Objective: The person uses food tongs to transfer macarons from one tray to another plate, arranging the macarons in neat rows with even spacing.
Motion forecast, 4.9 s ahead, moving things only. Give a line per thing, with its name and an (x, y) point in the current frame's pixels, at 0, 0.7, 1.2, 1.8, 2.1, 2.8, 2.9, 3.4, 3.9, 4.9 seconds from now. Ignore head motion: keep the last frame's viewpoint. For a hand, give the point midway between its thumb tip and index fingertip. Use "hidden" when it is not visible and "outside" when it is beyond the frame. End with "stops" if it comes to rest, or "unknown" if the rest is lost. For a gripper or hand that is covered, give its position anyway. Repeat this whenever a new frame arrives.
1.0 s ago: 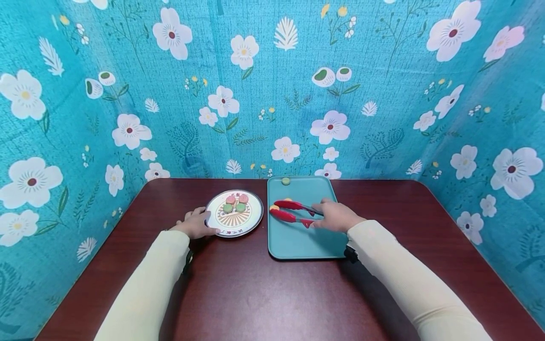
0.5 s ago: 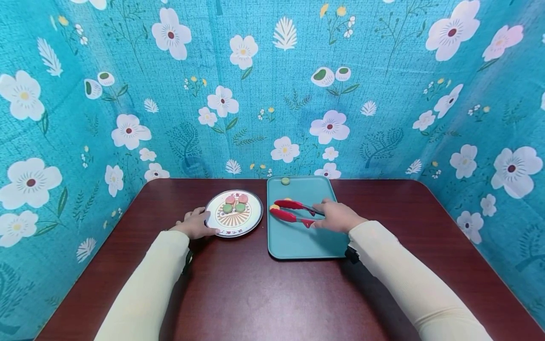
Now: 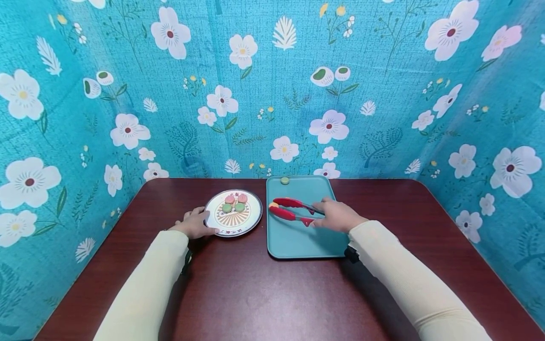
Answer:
red food tongs: (297, 210) (297, 207) (294, 207) (290, 206) (287, 206) (280, 204) (278, 205) (271, 204) (264, 206) (255, 210)
yellow macaron: (273, 206) (273, 201) (269, 199) (265, 198) (262, 198) (254, 197) (253, 197) (245, 198) (239, 199) (230, 205)
right hand: (318, 217) (317, 213) (315, 213) (310, 211) (307, 212) (299, 211) (298, 211) (291, 211) (284, 212) (273, 215)

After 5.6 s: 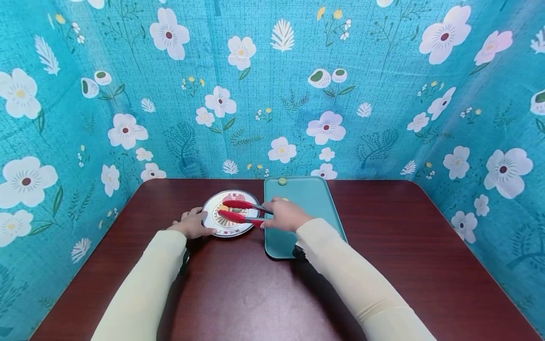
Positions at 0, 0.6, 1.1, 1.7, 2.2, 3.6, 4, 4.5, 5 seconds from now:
red food tongs: (247, 213) (245, 215) (244, 216) (243, 218) (242, 218) (242, 215) (247, 211) (257, 206) (269, 204)
right hand: (266, 217) (263, 219) (262, 219) (260, 221) (259, 221) (261, 218) (265, 215) (276, 213) (287, 211)

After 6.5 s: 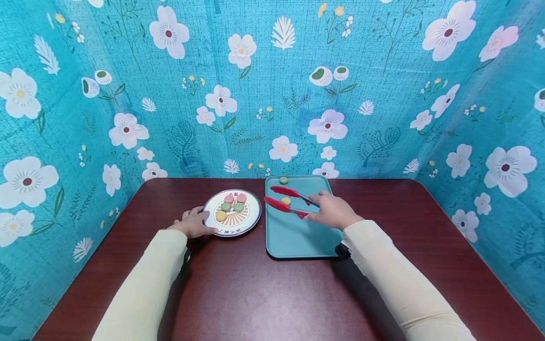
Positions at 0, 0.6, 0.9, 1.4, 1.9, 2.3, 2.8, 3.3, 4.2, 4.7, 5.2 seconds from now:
red food tongs: (292, 203) (299, 204) (301, 205) (303, 207) stops
right hand: (313, 208) (318, 210) (321, 211) stops

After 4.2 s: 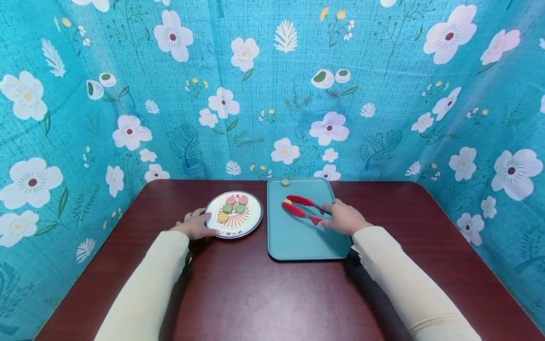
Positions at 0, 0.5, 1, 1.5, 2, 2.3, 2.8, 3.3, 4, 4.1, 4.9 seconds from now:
red food tongs: (307, 209) (307, 208) (307, 206) (307, 206) (306, 205) (303, 205) (298, 205) (293, 204) (289, 206) (287, 206) (278, 209)
yellow macaron: (288, 202) (288, 202) (287, 200) (286, 199) (283, 197) (281, 196) (274, 195) (269, 195) (265, 198) (263, 198) (254, 202)
right hand: (327, 216) (327, 215) (327, 213) (326, 213) (325, 213) (323, 212) (318, 212) (312, 213) (307, 214) (306, 215) (297, 216)

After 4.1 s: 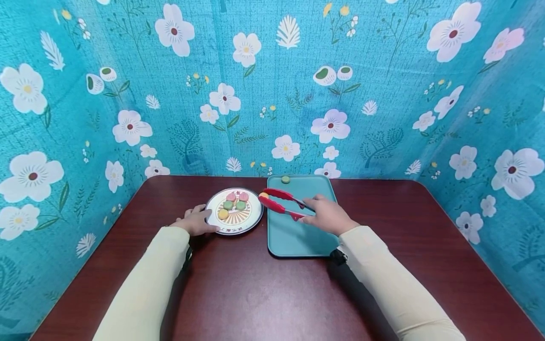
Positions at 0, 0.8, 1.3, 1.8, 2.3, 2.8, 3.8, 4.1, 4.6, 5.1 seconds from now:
red food tongs: (288, 204) (279, 206) (274, 208) (269, 209) (266, 211) (261, 212) (257, 213) stops
yellow macaron: (264, 195) (255, 200) (250, 201) (246, 202) (243, 205) (238, 208) (235, 210) stops
right hand: (307, 212) (297, 214) (292, 215) (287, 215) (283, 216) (279, 217) (274, 218) stops

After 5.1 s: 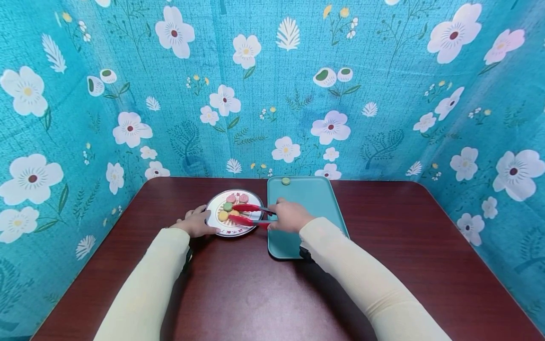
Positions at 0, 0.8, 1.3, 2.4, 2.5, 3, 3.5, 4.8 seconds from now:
red food tongs: (255, 215) (255, 215) (256, 215) (263, 215) (265, 215) (275, 214) (282, 213) (297, 209)
right hand: (272, 219) (272, 220) (273, 220) (281, 219) (283, 219) (294, 219) (300, 219) (316, 213)

